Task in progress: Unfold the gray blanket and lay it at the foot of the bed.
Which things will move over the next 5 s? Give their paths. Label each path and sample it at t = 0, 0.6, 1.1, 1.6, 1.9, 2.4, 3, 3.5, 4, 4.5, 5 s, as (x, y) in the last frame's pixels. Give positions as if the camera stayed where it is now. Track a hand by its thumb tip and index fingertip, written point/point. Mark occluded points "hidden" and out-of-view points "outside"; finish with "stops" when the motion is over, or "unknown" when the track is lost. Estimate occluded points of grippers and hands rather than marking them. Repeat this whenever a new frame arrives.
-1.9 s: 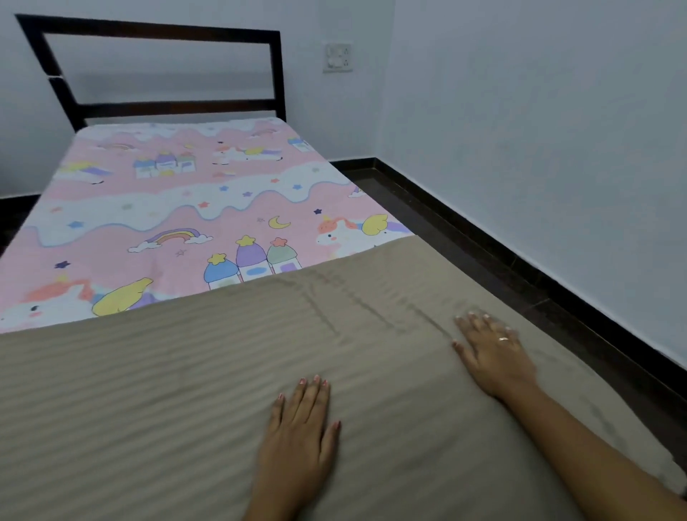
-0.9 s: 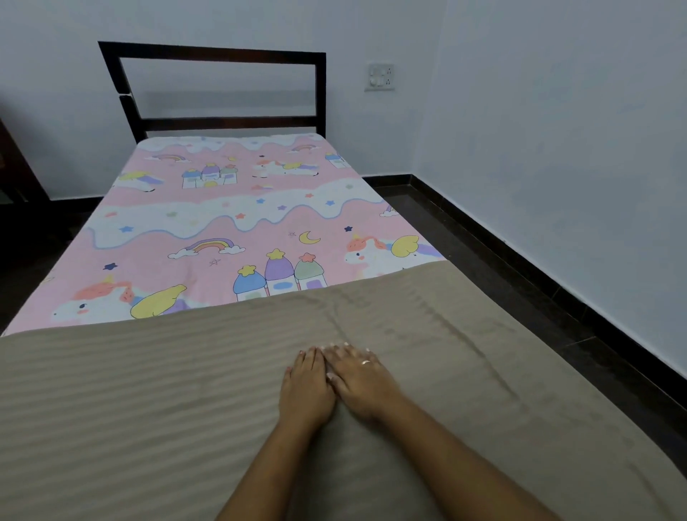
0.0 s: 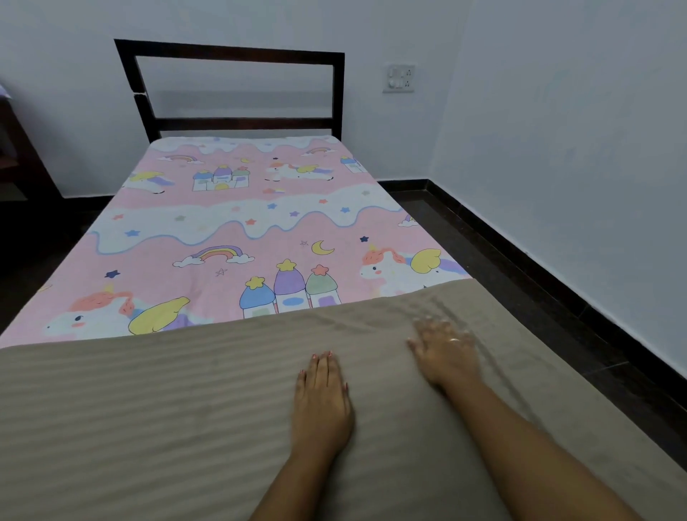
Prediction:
left hand: (342, 383)/(331, 352) (349, 387)/(334, 377) (412, 369)/(398, 363) (443, 363)/(426, 335) (429, 336)/(415, 315) (434, 338)/(428, 325) (452, 384)/(446, 351) (522, 512)/(509, 450) outside/(584, 517) outside/(588, 511) outside/(589, 515)
right hand: (411, 339)/(418, 317) (389, 324)/(393, 303) (408, 347)/(399, 332) (400, 322)/(390, 309) (455, 294)/(469, 280) (494, 298)/(506, 286) (514, 369)/(505, 344) (645, 490)/(614, 448) outside outside outside

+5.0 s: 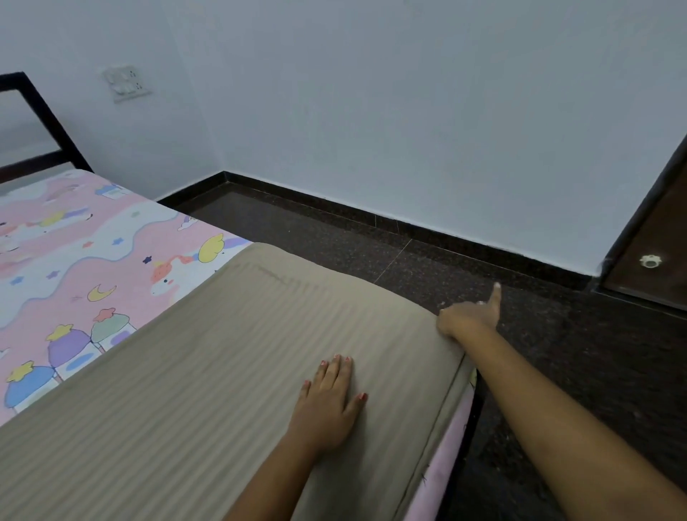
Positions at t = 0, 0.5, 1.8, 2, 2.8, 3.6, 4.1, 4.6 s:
left hand: (362, 388)/(347, 352) (314, 375)/(295, 343) (279, 349)/(276, 347) (280, 349)/(276, 346) (284, 350)/(273, 333) (279, 354)/(262, 333) (315, 405)/(296, 372) (95, 505)/(87, 480)
right hand: (441, 307)/(457, 314) (344, 312)/(345, 290) (259, 289)/(257, 271) (282, 260)/(292, 246) (279, 250)/(292, 250) (370, 296)/(367, 288) (380, 317)/(382, 295) (236, 387)/(239, 351)

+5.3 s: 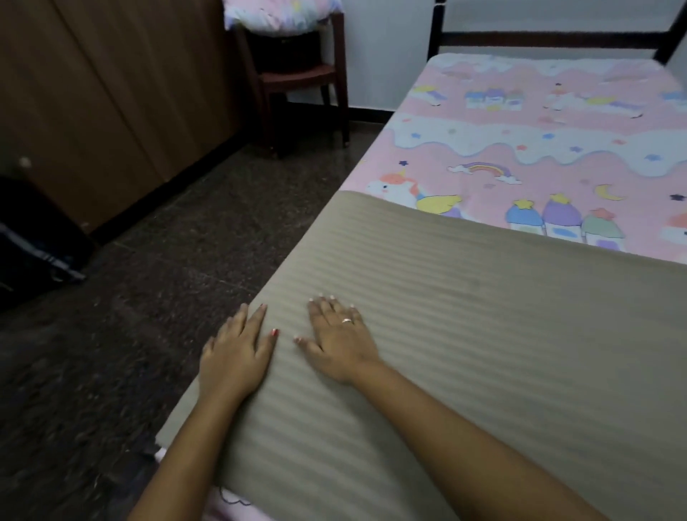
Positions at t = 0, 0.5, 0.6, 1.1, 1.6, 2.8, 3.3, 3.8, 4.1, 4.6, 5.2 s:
gray striped blanket: (510, 349) (510, 349) (510, 349) (510, 349) (510, 349) (503, 351) (501, 369) (527, 375) stops
left hand: (272, 328)/(261, 303) (343, 315)/(328, 285) (351, 312)/(335, 282) (315, 279)/(297, 258) (312, 285)/(299, 274) (182, 378)/(186, 385) (183, 366)/(208, 347) (500, 492)/(485, 452) outside/(578, 511) outside outside
right hand: (298, 332)/(310, 300) (580, 313)/(603, 295) (679, 345)/outside (577, 280)/(612, 279) (364, 221)/(385, 210) (207, 351)/(201, 334) (171, 448)/(186, 438) outside/(456, 502) outside outside outside

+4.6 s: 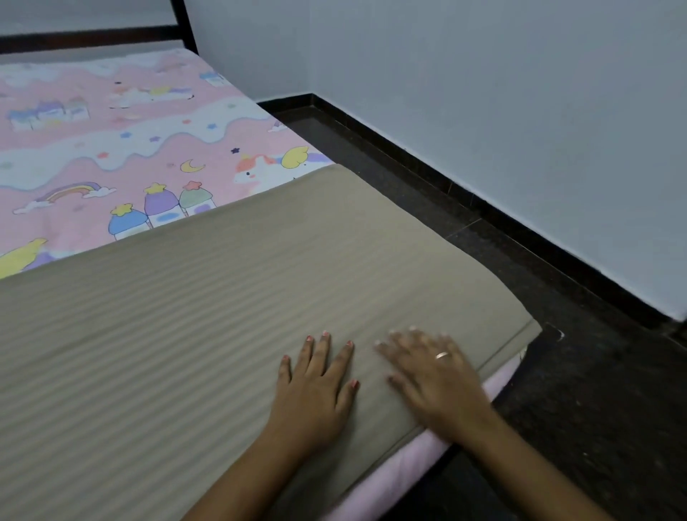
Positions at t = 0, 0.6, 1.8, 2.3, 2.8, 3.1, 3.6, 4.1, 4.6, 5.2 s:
left hand: (354, 382)/(351, 333) (367, 362)/(359, 322) (246, 320)/(215, 274) (209, 346)/(201, 334) (213, 350)/(203, 331) (211, 349)/(200, 324) (212, 347)/(197, 317) (208, 339)/(190, 315) (251, 429)/(270, 401) (189, 382)/(188, 349)
right hand: (390, 364)/(382, 345) (371, 347)/(358, 316) (365, 263)/(370, 237) (266, 326)/(269, 303) (255, 321)/(264, 293) (259, 322)/(266, 292) (259, 327)/(255, 305) (394, 278)/(395, 258) (196, 323)/(204, 298) (378, 310)/(385, 289)

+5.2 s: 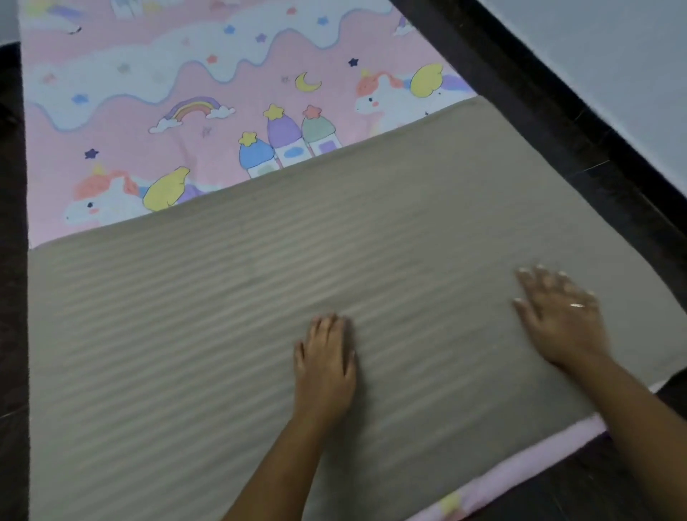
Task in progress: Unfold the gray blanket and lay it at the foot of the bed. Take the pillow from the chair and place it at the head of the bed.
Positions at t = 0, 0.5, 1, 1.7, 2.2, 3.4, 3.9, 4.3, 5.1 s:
left hand: (349, 345)/(341, 310) (375, 289)/(353, 258) (429, 225)/(405, 188) (447, 237)/(418, 207) (444, 378)/(406, 311) unknown
right hand: (519, 298)/(524, 274) (369, 274)/(362, 256) (458, 151)/(459, 133) (593, 213)/(590, 226) (679, 342)/(669, 308) unknown

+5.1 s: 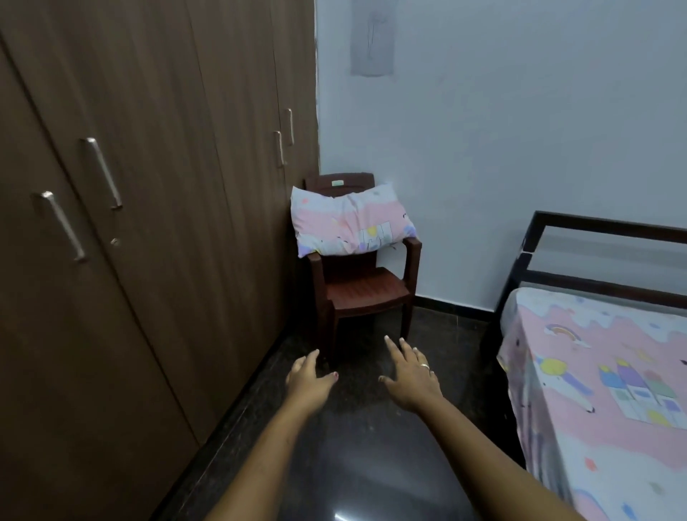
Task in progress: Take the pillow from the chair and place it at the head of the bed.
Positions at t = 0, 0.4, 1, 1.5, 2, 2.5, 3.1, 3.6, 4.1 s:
pink and white unicorn pillow: (351, 222) (351, 222) (351, 222) (351, 222) (346, 220) (365, 209) (390, 202) (389, 214) (410, 242)
left hand: (333, 370)/(316, 348) (342, 276)/(333, 269) (359, 224)/(353, 224) (350, 205)/(346, 203) (357, 197)/(347, 201) (365, 184)/(366, 188) (384, 177)/(376, 191) (378, 185)/(375, 200) (409, 194)/(408, 201)
right hand: (380, 375)/(388, 333) (376, 289)/(390, 272) (384, 226)/(393, 224) (383, 226)/(384, 238) (395, 218)/(386, 231) (427, 205)/(419, 208) (436, 181)/(431, 192) (432, 207)/(432, 211) (462, 274)/(462, 280)

